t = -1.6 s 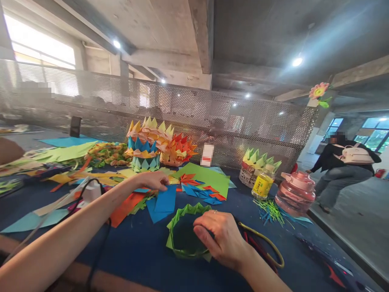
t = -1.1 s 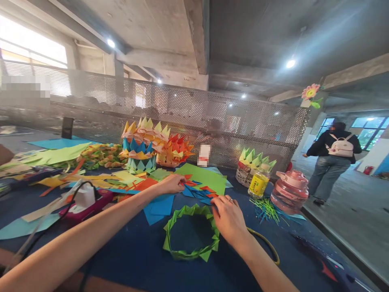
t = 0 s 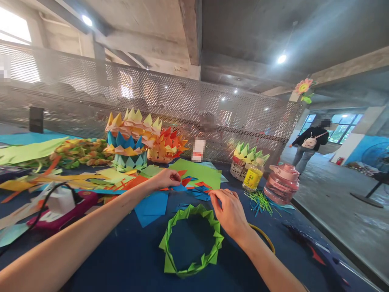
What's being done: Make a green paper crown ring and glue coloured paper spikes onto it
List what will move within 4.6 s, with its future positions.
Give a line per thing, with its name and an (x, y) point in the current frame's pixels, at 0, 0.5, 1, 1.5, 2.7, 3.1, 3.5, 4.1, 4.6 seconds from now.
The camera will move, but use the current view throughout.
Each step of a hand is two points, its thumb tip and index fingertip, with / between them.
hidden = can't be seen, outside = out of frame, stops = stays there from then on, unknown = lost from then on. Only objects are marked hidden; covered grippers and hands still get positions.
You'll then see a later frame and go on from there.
blue folded paper spike: (186, 182) (198, 191) (199, 190) (193, 198) (183, 188) (186, 196) (187, 196) (189, 202) (189, 203)
dark blue hot glue gun: (316, 247) (316, 247) (316, 247) (316, 247) (311, 243) (266, 221) (242, 208) (230, 224) (226, 227)
left hand: (182, 180)/(181, 181) (194, 195)/(195, 190) (202, 192)/(200, 194) (197, 198)/(198, 189) (186, 181)/(186, 186) (192, 187)/(187, 197) (191, 188)/(187, 198) (193, 193)/(187, 205) (194, 196)/(185, 208)
right hand: (213, 193)/(207, 196) (205, 198)/(204, 198) (205, 200)/(205, 204) (211, 205)/(210, 205) (307, 256)/(307, 255) (256, 234)/(257, 246) (229, 220)/(228, 215) (219, 234)/(217, 234) (215, 234)/(216, 239)

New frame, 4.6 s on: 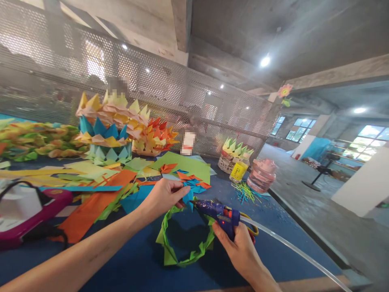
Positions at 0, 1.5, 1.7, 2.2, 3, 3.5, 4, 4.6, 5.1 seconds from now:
green paper crown ring: (186, 234) (186, 234) (186, 234) (186, 234) (186, 234) (193, 230) (193, 236) stops
blue folded paper spike: (188, 196) (184, 189) (183, 188) (185, 202) (191, 234) (192, 233) (195, 243) (196, 244) (197, 247)
dark blue hot glue gun: (222, 216) (222, 217) (222, 217) (249, 215) (278, 235) stops
left hand: (192, 190)/(183, 201) (189, 181)/(186, 191) (187, 179)/(185, 190) (189, 190)/(183, 202) (193, 223)/(193, 234) (191, 235)/(200, 234) (194, 243)/(199, 241) (196, 242)/(201, 249) (199, 247)/(201, 252)
right hand: (214, 223)/(213, 227) (213, 223)/(209, 215) (213, 223)/(210, 217) (241, 224)/(245, 232) (268, 237)/(272, 233) (204, 253)/(198, 259) (205, 260)/(196, 265) (200, 257)/(199, 263) (201, 261)/(200, 266)

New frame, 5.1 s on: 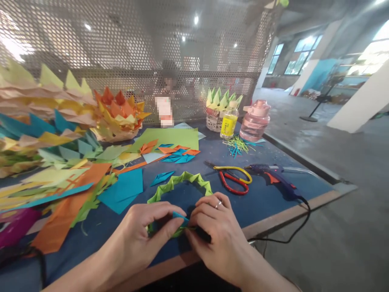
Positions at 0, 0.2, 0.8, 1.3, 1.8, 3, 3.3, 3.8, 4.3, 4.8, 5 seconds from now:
green paper crown ring: (181, 203) (182, 204) (183, 203) (184, 201) (182, 196) (190, 191) (195, 186) (191, 190) (187, 200) stops
blue folded paper spike: (181, 218) (181, 222) (180, 221) (179, 221) (173, 224) (167, 220) (160, 239) (167, 223) (167, 218) stops
dark blue hot glue gun: (274, 176) (274, 176) (274, 176) (274, 176) (274, 176) (274, 176) (274, 176) (274, 176) (274, 176) (277, 177) (282, 183)
left hand: (182, 218)/(187, 220) (181, 229)/(190, 216) (177, 226)/(188, 215) (181, 232)/(176, 229) (175, 221)/(172, 231) (161, 231)/(168, 215) (145, 245)/(157, 229) (150, 253)/(159, 229) (160, 212)/(165, 212) (153, 222)/(162, 211) (163, 230)/(169, 215)
right hand: (190, 226)/(190, 231) (190, 227)/(191, 233) (186, 233)/(191, 236) (185, 229)/(187, 232) (182, 227)/(179, 228) (184, 221)/(179, 228) (185, 226)/(177, 233) (184, 222)/(177, 231) (213, 211)/(203, 202) (295, 193)/(296, 185) (244, 217)/(244, 202)

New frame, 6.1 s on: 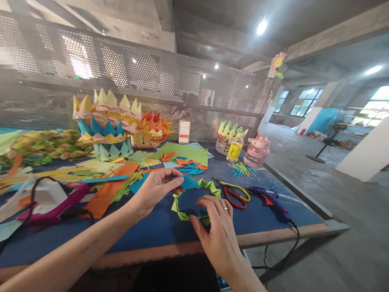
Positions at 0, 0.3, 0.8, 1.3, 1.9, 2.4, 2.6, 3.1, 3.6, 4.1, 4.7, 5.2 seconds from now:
blue folded paper spike: (188, 182) (195, 187) (203, 195) (203, 192) (191, 182) (192, 185) (190, 187) (186, 179) (184, 178) (185, 179) (188, 181) (188, 181)
dark blue hot glue gun: (269, 200) (269, 200) (269, 200) (269, 200) (269, 200) (269, 200) (269, 200) (268, 197) (266, 194) (264, 190) (226, 201) (219, 203)
left hand: (187, 179)/(183, 180) (193, 186)/(186, 186) (200, 195)/(197, 192) (199, 192)/(199, 195) (195, 181)/(192, 180) (194, 190)/(188, 186) (190, 189)/(185, 185) (189, 179)/(187, 183) (188, 179)/(186, 181) (188, 179)/(186, 183) (190, 182)/(181, 191) (188, 181)/(178, 192)
right hand: (196, 214)/(196, 206) (206, 201)/(204, 197) (202, 197)/(203, 195) (204, 200)/(203, 190) (222, 195)/(225, 204) (213, 205)/(207, 200) (227, 203)/(221, 198) (270, 201)/(275, 210) unknown

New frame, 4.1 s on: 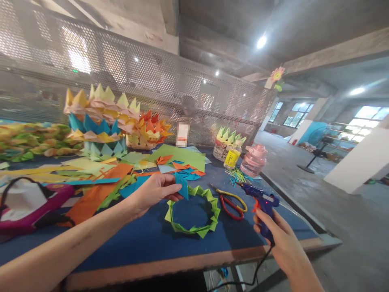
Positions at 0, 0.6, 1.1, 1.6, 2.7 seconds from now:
dark blue hot glue gun: (263, 203) (224, 213) (218, 215) (218, 215) (242, 214)
left hand: (186, 187)/(184, 191) (188, 190)/(178, 200) (186, 189)/(174, 201) (185, 190)/(173, 201) (184, 184)/(179, 194)
right hand: (255, 209)/(254, 210) (217, 225)/(217, 216) (212, 227)/(211, 216) (212, 230)/(212, 214) (235, 225)/(233, 223)

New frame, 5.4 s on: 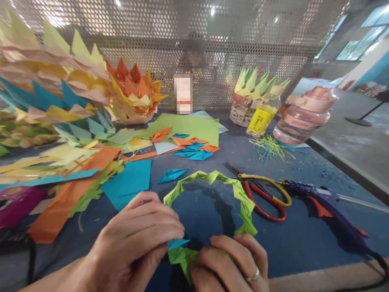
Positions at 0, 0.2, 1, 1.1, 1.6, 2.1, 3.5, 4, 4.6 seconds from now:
green paper crown ring: (208, 221) (208, 222) (207, 226) (206, 228) (203, 237) (196, 250) (200, 239) (198, 240) (195, 228)
blue folded paper spike: (177, 243) (179, 241) (177, 244) (178, 246) (179, 246) (183, 249) (182, 247) (179, 251) (178, 239)
left hand: (164, 239)/(188, 238) (166, 238)/(184, 241) (171, 243)/(175, 259) (171, 244)/(175, 259) (174, 250)/(184, 247) (172, 250)/(178, 248) (178, 241)/(181, 238) (175, 241)/(173, 257) (171, 238)/(179, 239)

